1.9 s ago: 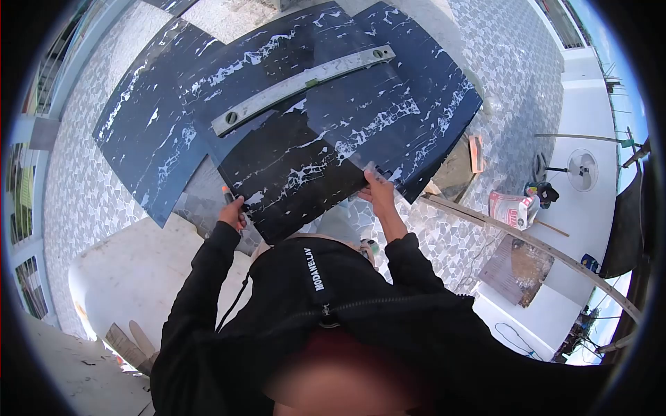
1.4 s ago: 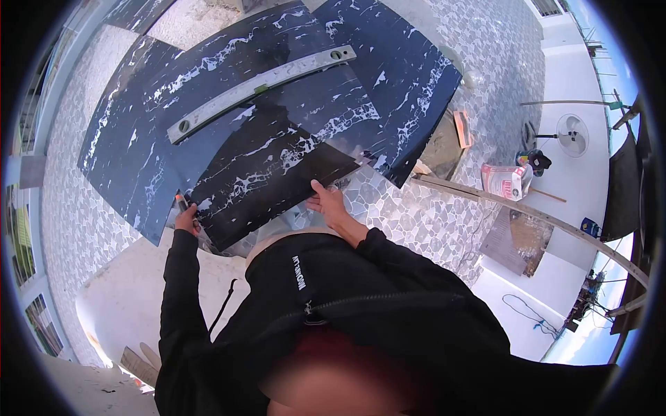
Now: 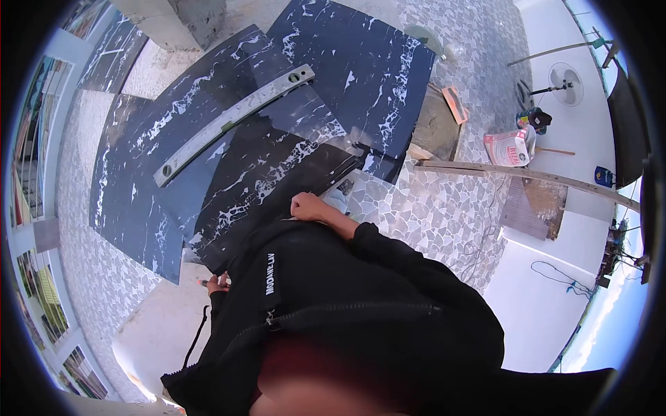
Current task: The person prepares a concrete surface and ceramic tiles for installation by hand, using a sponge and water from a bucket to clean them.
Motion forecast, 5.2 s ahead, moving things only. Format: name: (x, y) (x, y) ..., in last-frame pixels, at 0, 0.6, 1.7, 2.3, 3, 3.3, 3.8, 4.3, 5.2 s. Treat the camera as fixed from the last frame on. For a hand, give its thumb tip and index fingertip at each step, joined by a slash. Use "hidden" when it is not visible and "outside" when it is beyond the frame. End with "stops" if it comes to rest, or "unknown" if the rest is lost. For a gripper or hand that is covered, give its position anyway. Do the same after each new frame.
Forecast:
small orange and black hand tool: (213, 282) (257, 153) (257, 150) (257, 150) (257, 150) (257, 150) (257, 150) (257, 150) hidden
left hand: (214, 269)/(220, 270) (256, 162)/(253, 153) (408, 169)/(397, 138) (404, 168)/(397, 130) (405, 41)/(386, 32) (393, 21)/(371, 15) (402, 25)/(382, 19) outside outside
right hand: (298, 210)/(298, 211) (397, 225)/(393, 228) (487, 211)/(484, 211) (489, 165)/(487, 168) (474, 39)/(472, 40) (477, 33)/(477, 36) (456, 6)/(456, 8) outside outside

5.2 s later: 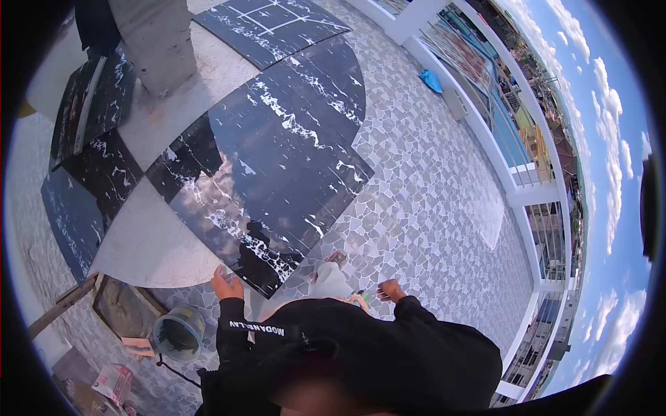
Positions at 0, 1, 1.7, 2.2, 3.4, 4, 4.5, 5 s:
black marbled tile with white tape lines: (271, 23) (271, 23) (271, 23) (274, 25) (274, 23) (260, 14) (253, 7) (265, 9)
left hand: (233, 279)/(219, 265) (364, 120)/(357, 115) (352, 69)/(342, 68) (276, 55)/(265, 56) (275, 61)/(256, 60) (259, 50)/(242, 51) (255, 40)/(237, 40) (351, 46)/(340, 43)
right hand: (379, 285)/(377, 288) (451, 183)/(450, 186) (400, 49)/(399, 52) (348, 22)/(347, 23) (341, 24)/(340, 26) (323, 6)/(323, 9) (316, 2)/(315, 3) (386, 56)/(383, 55)

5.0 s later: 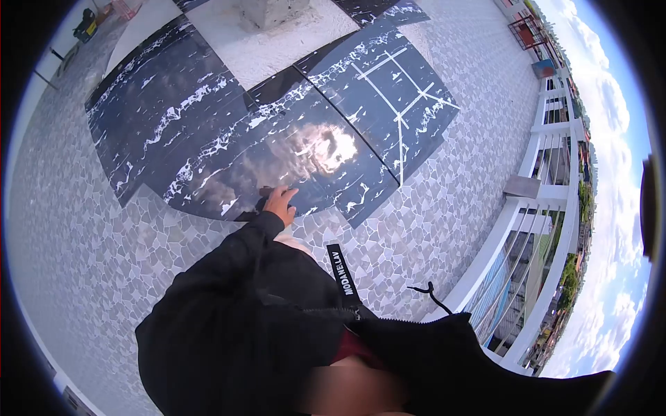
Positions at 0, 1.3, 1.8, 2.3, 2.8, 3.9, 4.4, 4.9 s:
black marbled tile with curved edge: (239, 166) (239, 166) (225, 165) (225, 174) (215, 172) (264, 153) (307, 136) (309, 123)
left hand: (292, 208)/(295, 190) (140, 302)/(141, 297) (125, 286)/(130, 284) (106, 222)/(110, 217) (121, 173)/(136, 176) (180, 146)/(194, 133) (227, 131)/(238, 122) (232, 127)/(240, 118)
right hand: (336, 294)/(338, 290) (201, 220)/(205, 217) (209, 205)/(210, 201) (205, 206)/(208, 203) (202, 204)/(204, 199) (256, 186)/(263, 181) (304, 168)/(304, 163) (251, 152)/(246, 152)

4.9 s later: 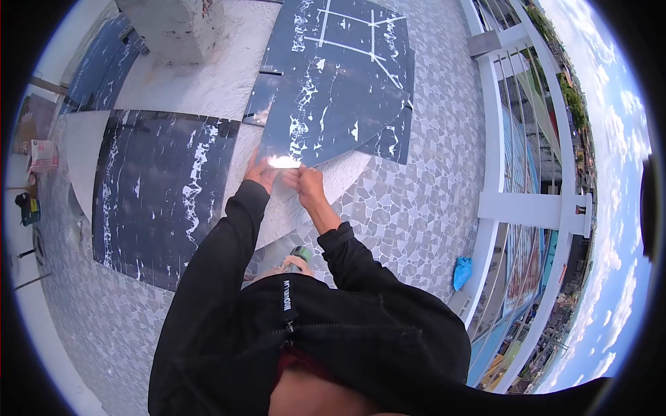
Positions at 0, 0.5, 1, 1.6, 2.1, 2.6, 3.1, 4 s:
black marbled tile with curved edge: (328, 109) (323, 101) (312, 109) stops
black marbled square tile with ribbed back: (161, 192) (161, 192) (161, 192) (163, 192) (134, 212) (107, 126) (136, 61) (156, 37)
left hand: (265, 159)/(260, 147) (199, 264)/(198, 254) (157, 290)/(157, 285) (120, 262)/(121, 260) (78, 275)/(78, 275) unknown
right hand: (299, 166)/(292, 169) (301, 147)/(295, 143) (293, 155)/(290, 157) (203, 290)/(209, 292) (188, 317)/(188, 309) (88, 239)/(109, 216) outside outside

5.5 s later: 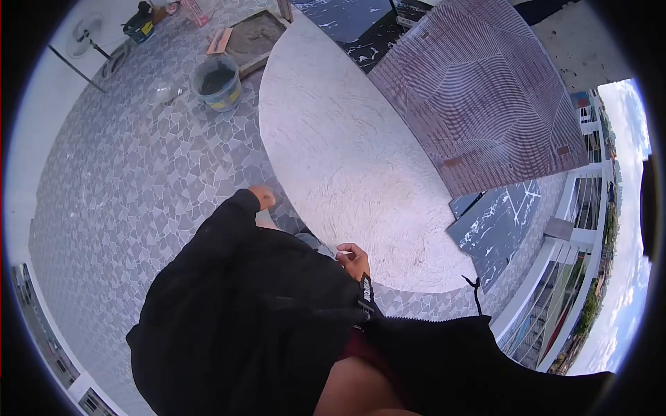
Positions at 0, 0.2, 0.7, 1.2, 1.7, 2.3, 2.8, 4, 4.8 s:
blue sponge: hidden hidden (226, 82) (226, 82) (227, 73) (214, 81) (239, 35) (227, 80) (219, 76)
left hand: (273, 201)/(273, 200) (216, 192)/(219, 191) (169, 238)/(173, 240) (156, 133)/(157, 133) (226, 77)/(225, 75) (219, 79)/(218, 82) (242, 36)/(252, 41) (233, 65)/(246, 77) (196, 114)/(200, 119)
right hand: (338, 254)/(339, 250) (348, 228)/(350, 222) (206, 186)/(211, 184) (136, 96)/(136, 97) (220, 143)/(220, 148) (199, 139)/(196, 146) (193, 206)/(190, 208) (216, 77)/(243, 74) (220, 78)/(223, 75)

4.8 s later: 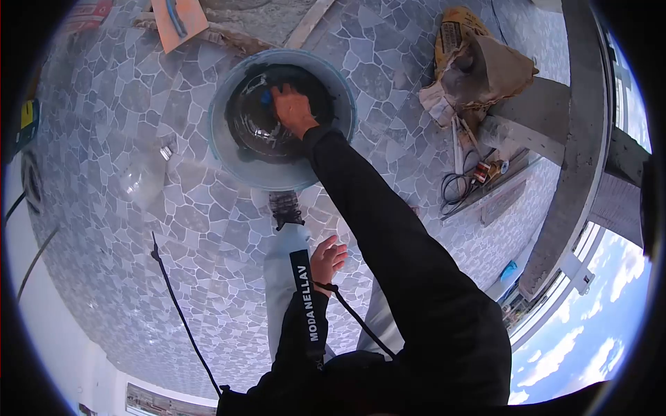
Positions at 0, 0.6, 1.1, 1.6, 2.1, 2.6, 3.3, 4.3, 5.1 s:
blue sponge: (267, 98) (620, 290) (593, 209) (588, 242) (565, 275) (486, 315) (509, 336) (477, 297) (545, 356)
pale plastic water bucket: (281, 120) (281, 120) (281, 120) (281, 120) (281, 120) (276, 126) (418, 220) (468, 294) (511, 326)
left hand: (333, 246)/(335, 239) (313, 272)/(306, 260) (329, 307)/(319, 294) (353, 313)/(343, 304) (343, 311)/(334, 298) (280, 162)/(284, 161) (377, 241)/(376, 237) (439, 286)/(434, 275) (489, 294)/(480, 280)
right hand: (276, 102)/(274, 90) (388, 135)/(350, 123) (605, 221)/(599, 217) (597, 244)/(592, 230) (583, 287)/(579, 277) (425, 299)/(420, 283) (444, 320)/(438, 313) (420, 264)/(421, 260) (518, 338)/(513, 330)

